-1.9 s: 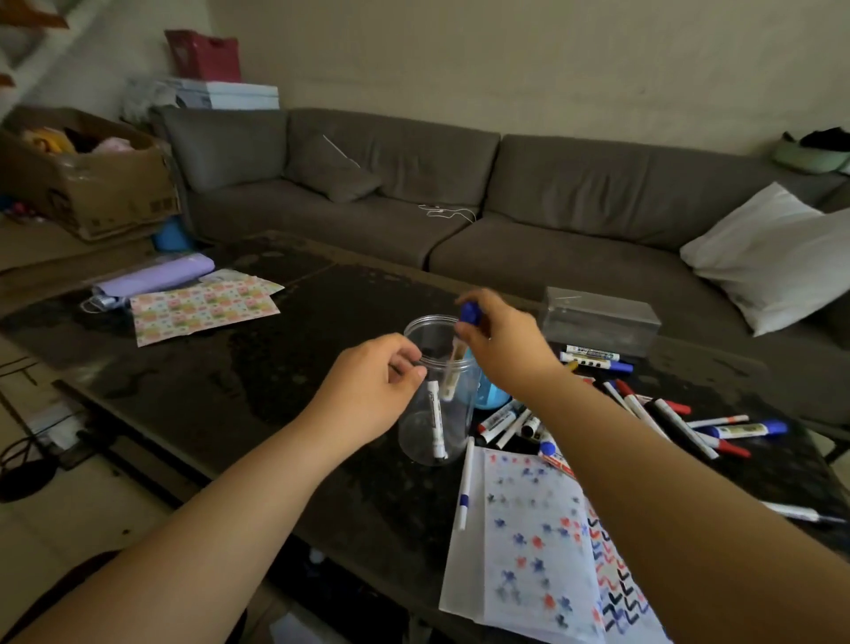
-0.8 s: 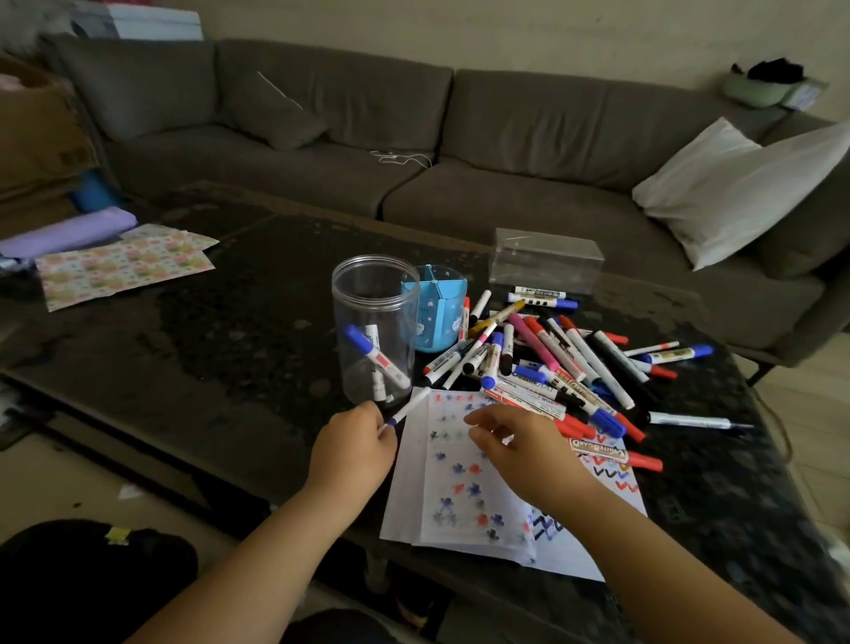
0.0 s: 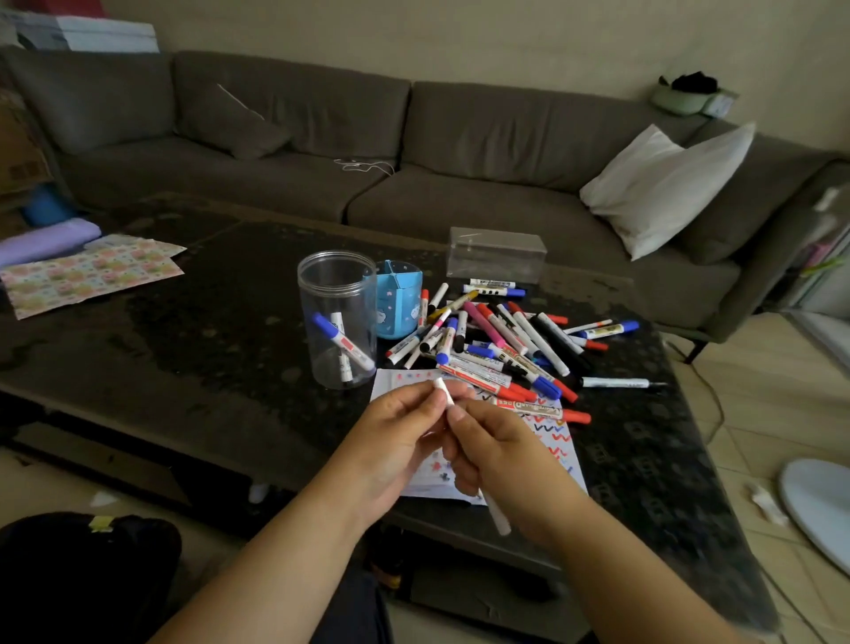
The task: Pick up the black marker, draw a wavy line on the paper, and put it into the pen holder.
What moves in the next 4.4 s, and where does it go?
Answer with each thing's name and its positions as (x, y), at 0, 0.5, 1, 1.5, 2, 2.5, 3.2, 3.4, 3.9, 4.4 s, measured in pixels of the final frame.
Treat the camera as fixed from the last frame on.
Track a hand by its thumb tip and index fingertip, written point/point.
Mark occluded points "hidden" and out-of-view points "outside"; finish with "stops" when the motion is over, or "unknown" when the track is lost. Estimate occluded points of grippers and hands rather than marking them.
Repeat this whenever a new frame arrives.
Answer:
thin white marker with dark blue band: (473, 461) (531, 481) (585, 500) (567, 460) (557, 472) (561, 469) (581, 451) (584, 452) (526, 400) (335, 278)
left hand: (444, 390)/(473, 391) (479, 382)/(484, 382) (480, 401)/(482, 398) (466, 443)/(471, 446) (460, 447)/(465, 448) (453, 448)/(459, 443) (476, 429)/(494, 425) (490, 438)/(506, 438) (437, 388)/(451, 389) (284, 237)/(295, 229)
right hand: (445, 405)/(427, 435) (532, 439)/(530, 467) (561, 442)/(549, 428) (523, 443)/(509, 469) (513, 461)/(518, 482) (522, 460)/(527, 481) (536, 428)/(535, 446) (534, 434)/(538, 452) (488, 388)/(475, 402) (385, 330)/(385, 317)

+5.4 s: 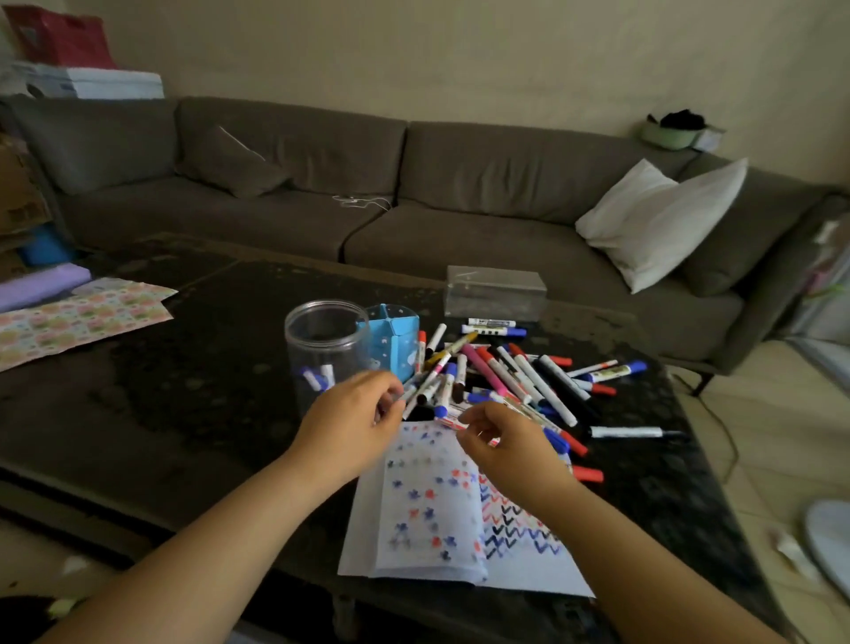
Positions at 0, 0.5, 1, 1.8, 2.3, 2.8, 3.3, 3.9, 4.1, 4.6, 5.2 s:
white marker with red cap: (579, 473) (550, 468) (556, 468) (554, 573) (564, 564) (598, 523) (592, 547) (588, 547) (586, 546) (611, 525) (594, 527)
left hand: (404, 398)/(408, 386) (491, 460)/(495, 456) (495, 463)/(506, 460) (528, 480)/(553, 490) (431, 414)/(437, 417) (480, 502)/(482, 495) (462, 529)/(466, 522) (460, 526)/(464, 515) (459, 526)/(464, 513) (459, 509)/(468, 497) (502, 552)/(515, 555)
right hand: (458, 426)/(457, 415) (579, 468)/(576, 445) (568, 476)/(570, 461) (534, 509)/(506, 543) (550, 547)/(546, 594) (553, 523)/(544, 505) (528, 539)/(546, 552) (528, 546)/(554, 560) (536, 541)/(560, 556) (560, 497)/(558, 524) (528, 526)/(555, 557)

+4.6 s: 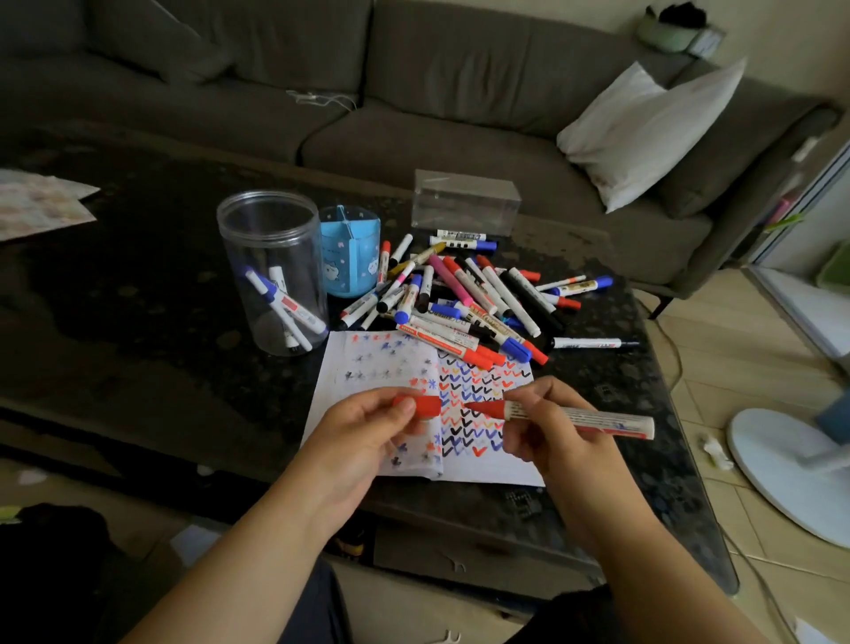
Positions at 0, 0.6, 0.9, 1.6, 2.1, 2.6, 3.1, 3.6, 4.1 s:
white marker with red cap: (564, 418) (544, 413) (534, 405) (291, 312) (251, 214) (271, 252) (289, 286) stops
red-capped whiteboard marker with gold label: (445, 345) (445, 345) (445, 345) (445, 345) (445, 345) (445, 345) (445, 345) (447, 349) (533, 414)
left hand: (414, 407)/(423, 396) (453, 442)/(466, 445) (445, 440)/(456, 463) (235, 279)/(242, 274) (229, 165)/(221, 171) (294, 253)/(293, 243) (417, 357)/(416, 344) (422, 363)/(423, 352) (465, 368)/(479, 364)
right hand: (516, 392)/(512, 418) (479, 414)/(506, 442) (552, 364)/(552, 418) (413, 351)/(408, 351) (355, 313)/(352, 300) (402, 331)/(398, 321) (484, 358)/(480, 337) (467, 360)/(471, 351) (518, 382)/(495, 383)

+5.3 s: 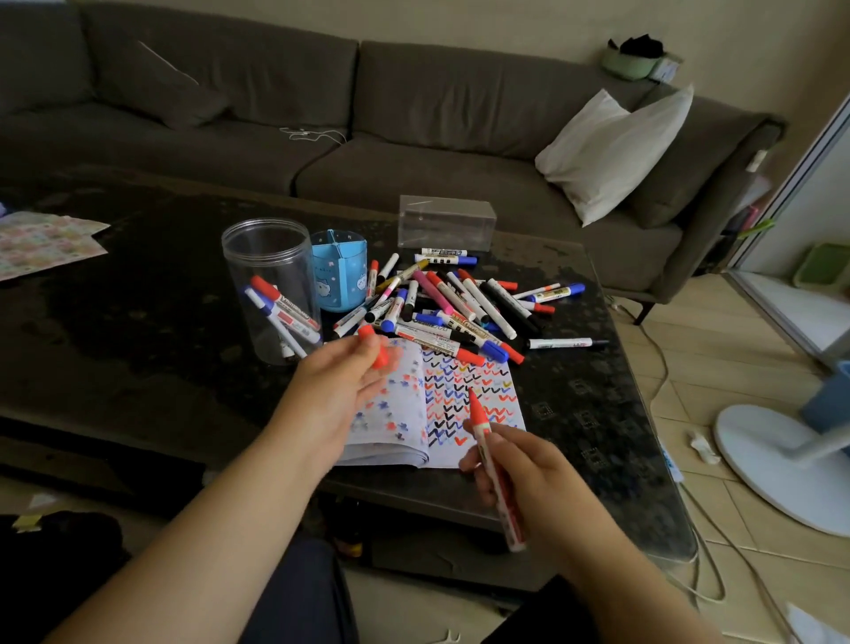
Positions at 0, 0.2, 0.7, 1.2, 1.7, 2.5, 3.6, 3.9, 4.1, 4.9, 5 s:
red-capped whiteboard marker with gold label: (497, 471) (505, 450) (546, 422) (525, 436) (527, 441) (546, 402) (469, 381) (325, 369) (303, 343) (297, 309) (297, 309)
left hand: (377, 337)/(390, 341) (411, 364)/(414, 361) (439, 401)/(438, 413) (418, 410)/(421, 414) (417, 409)/(421, 414) (407, 392)/(419, 388) (412, 392)/(418, 405) (317, 328)/(316, 324) (284, 295)/(286, 290) (276, 307)/(273, 302) (288, 313)/(285, 309)
right hand: (482, 433)/(458, 451) (492, 412)/(481, 395) (509, 404)/(500, 416) (483, 426)/(497, 442) (481, 432)/(500, 450) (497, 374)/(504, 400) (435, 354)/(435, 398) (351, 355)/(346, 319) (269, 320)/(264, 308) (293, 233)/(292, 215) (318, 238)/(317, 218)

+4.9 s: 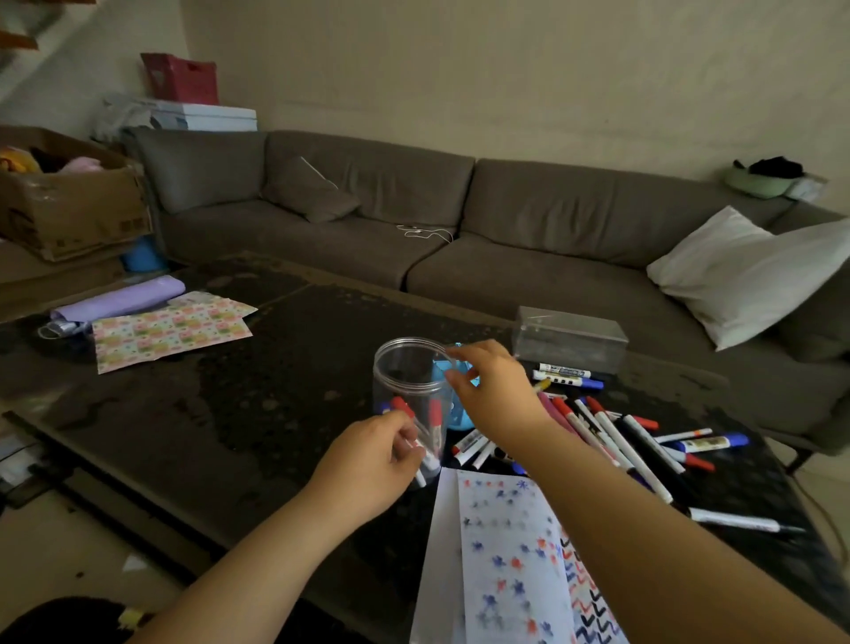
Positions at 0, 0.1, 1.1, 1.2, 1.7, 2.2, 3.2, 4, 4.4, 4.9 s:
red-capped marker with red stripe and barcode: hidden hidden (589, 496) (588, 497) (657, 528) outside outside outside outside outside
left hand: (422, 445)/(421, 438) (434, 453)/(431, 447) (573, 521)/(574, 520) (571, 524)/(572, 521) (563, 537)/(570, 534) (675, 621)/outside (562, 543)/(567, 562) outside (592, 641)/(571, 637) (592, 639)/(571, 635)
right hand: (448, 366)/(445, 343) (473, 374)/(470, 350) (614, 511)/(613, 495) (607, 506)/(609, 492) (636, 524)/(642, 512) outside outside outside outside outside

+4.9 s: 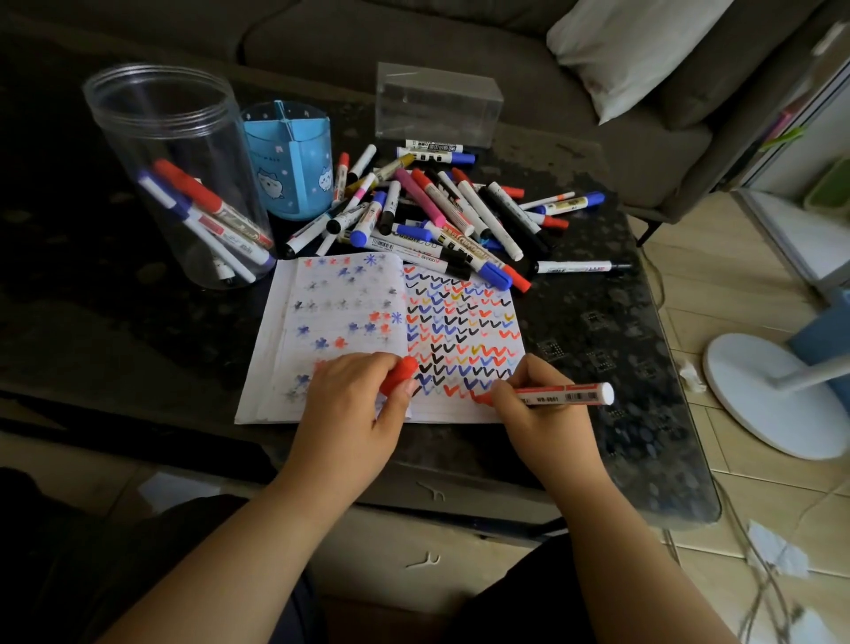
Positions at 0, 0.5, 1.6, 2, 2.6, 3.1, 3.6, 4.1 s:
red-capped marker with red stripe and barcode: (549, 396) (576, 389) (666, 437) outside outside (398, 297) (281, 188) (204, 117)
left hand: (413, 376)/(402, 379) (402, 348)/(402, 349) (498, 482)/(484, 451) unknown
right hand: (489, 385)/(518, 406) (512, 360)/(520, 381) (594, 361)/(658, 462) (742, 331)/(841, 489) (683, 362)/(747, 494) (493, 284)/(520, 256) (249, 158)/(245, 90) (184, 91)/(195, 66)

